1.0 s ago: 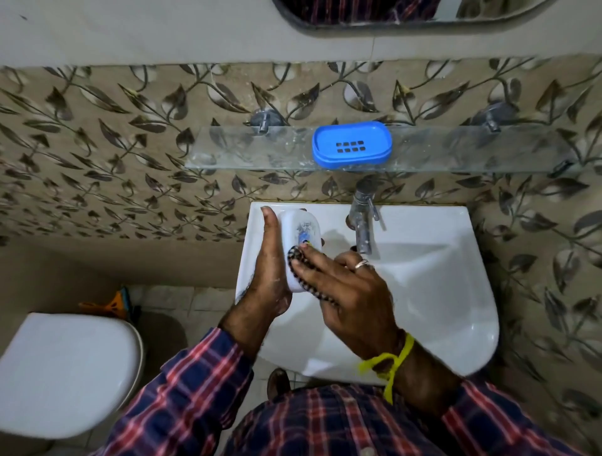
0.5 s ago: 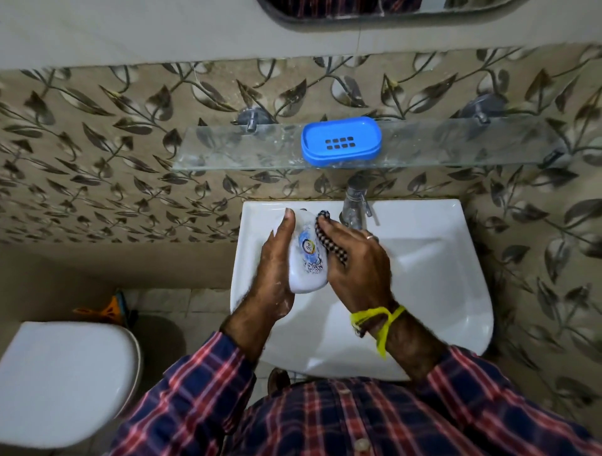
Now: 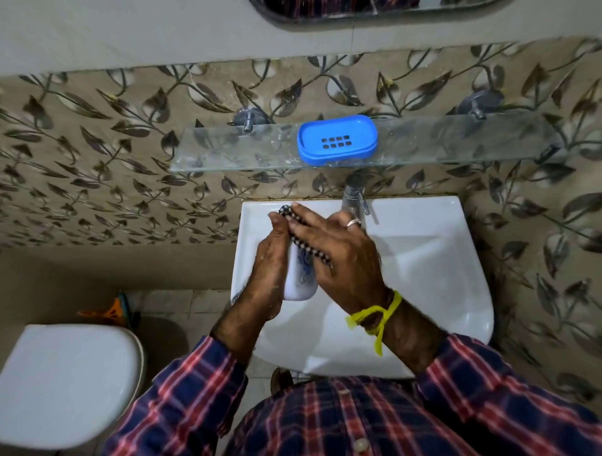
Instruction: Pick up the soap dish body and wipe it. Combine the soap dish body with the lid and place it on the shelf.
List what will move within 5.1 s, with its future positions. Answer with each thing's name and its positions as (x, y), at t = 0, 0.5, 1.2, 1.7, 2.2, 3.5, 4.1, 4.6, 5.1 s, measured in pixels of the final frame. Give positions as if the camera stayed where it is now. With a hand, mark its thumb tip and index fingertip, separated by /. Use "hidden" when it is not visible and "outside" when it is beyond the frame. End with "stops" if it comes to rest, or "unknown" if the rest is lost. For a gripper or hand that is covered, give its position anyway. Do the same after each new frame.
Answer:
white soap dish lid: (300, 266) (289, 247) (282, 272) (270, 282) (227, 279) (282, 230) (261, 170) (308, 181) (332, 205)
blue slotted soap dish base: (338, 140) (338, 140) (338, 140) (338, 140) (338, 140) (338, 140) (339, 133) (348, 195) (350, 207)
black-and-white checkered cloth: (304, 240) (314, 269) (367, 294) (332, 272) (261, 235) (282, 215) stops
left hand: (282, 210)/(312, 216) (264, 208)/(310, 229) (271, 242)/(272, 238) (262, 250)/(258, 249) (204, 255)/(207, 263) (285, 202)/(274, 200) (275, 152)/(240, 125) (310, 159)/(305, 142) (330, 180)/(327, 158)
right hand: (321, 245)/(292, 212) (341, 275)/(306, 252) (365, 276)/(374, 270) (333, 262)/(342, 254) (273, 219)/(272, 212) (332, 164)/(343, 162) (350, 158)/(361, 106) (354, 192)/(364, 149) (356, 191)/(367, 158)

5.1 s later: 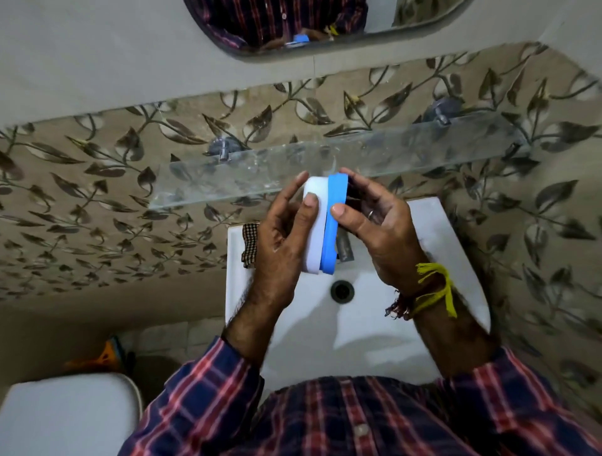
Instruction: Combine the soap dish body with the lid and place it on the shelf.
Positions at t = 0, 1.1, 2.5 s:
white soap dish lid: (314, 225) (312, 234) (342, 137)
blue slotted soap dish base: (333, 224) (325, 236) (344, 162)
left hand: (310, 201)/(304, 179) (304, 206)/(307, 186) (328, 171)/(300, 115)
right hand: (336, 209)/(343, 174) (325, 219)/(331, 189) (362, 160)/(379, 124)

